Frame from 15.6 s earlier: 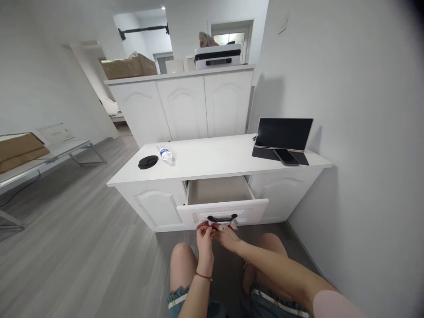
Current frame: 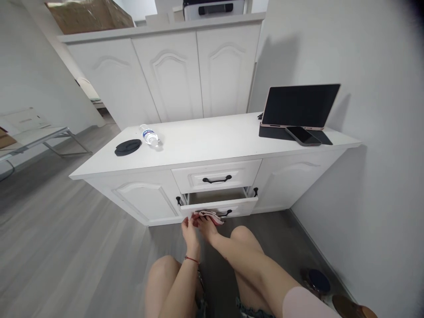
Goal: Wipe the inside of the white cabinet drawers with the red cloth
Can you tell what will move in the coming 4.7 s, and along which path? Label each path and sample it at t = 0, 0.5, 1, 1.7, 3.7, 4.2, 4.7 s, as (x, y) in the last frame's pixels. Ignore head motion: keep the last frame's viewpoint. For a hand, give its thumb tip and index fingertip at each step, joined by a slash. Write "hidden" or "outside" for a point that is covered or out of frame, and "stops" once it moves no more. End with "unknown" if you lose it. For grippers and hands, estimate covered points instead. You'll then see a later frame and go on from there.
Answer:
red cloth with white pattern: (208, 216) (220, 218) (242, 211) (250, 205) (253, 241) (277, 314) outside
right hand: (201, 227)/(195, 225) (220, 231)/(216, 233) (241, 221)/(238, 222) (255, 210)/(247, 209) unknown

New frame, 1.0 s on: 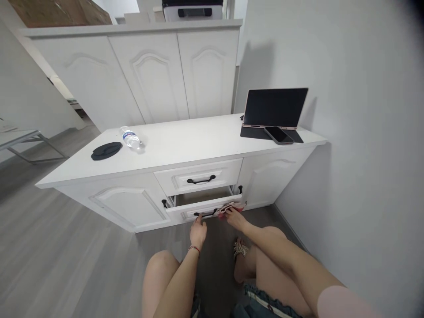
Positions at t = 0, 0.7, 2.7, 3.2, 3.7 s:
red cloth with white pattern: (229, 209) (235, 203) (234, 238) (248, 305) outside
left hand: (204, 223)/(202, 215) (204, 222)/(202, 215) (210, 243)/(215, 233) outside/(208, 271) outside/(203, 280)
right hand: (228, 220)/(225, 221) (239, 208)/(232, 207) unknown

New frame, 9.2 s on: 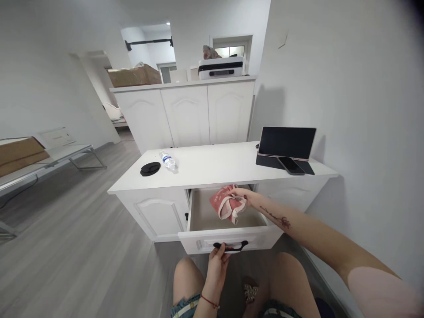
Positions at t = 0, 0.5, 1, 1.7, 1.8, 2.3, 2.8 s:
red cloth with white pattern: (221, 205) (210, 201) (206, 218) (205, 203) (206, 201) (223, 196) (234, 200)

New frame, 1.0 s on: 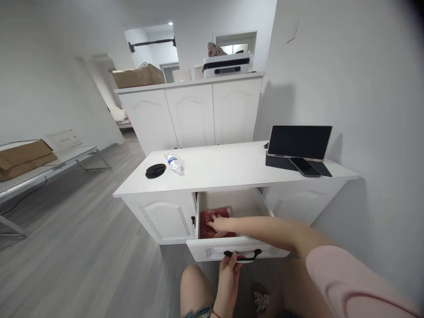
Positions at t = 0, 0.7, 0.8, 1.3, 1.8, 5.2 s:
red cloth with white pattern: (215, 223) (212, 206) (213, 204) (230, 199) (243, 203) (221, 221)
white drawer with black handle: (240, 245) (240, 244) (240, 244) (240, 245) (240, 245) (240, 224)
left hand: (236, 251)/(235, 256) (236, 251)/(235, 257) (236, 251)/(235, 257) (235, 251)/(234, 257) (237, 251)/(234, 255) (230, 230)/(228, 229)
right hand: (216, 240)/(206, 224) (215, 221)/(206, 205) (218, 218)/(206, 201) (234, 213)/(222, 198) (240, 208)/(235, 200) (217, 227)/(206, 220)

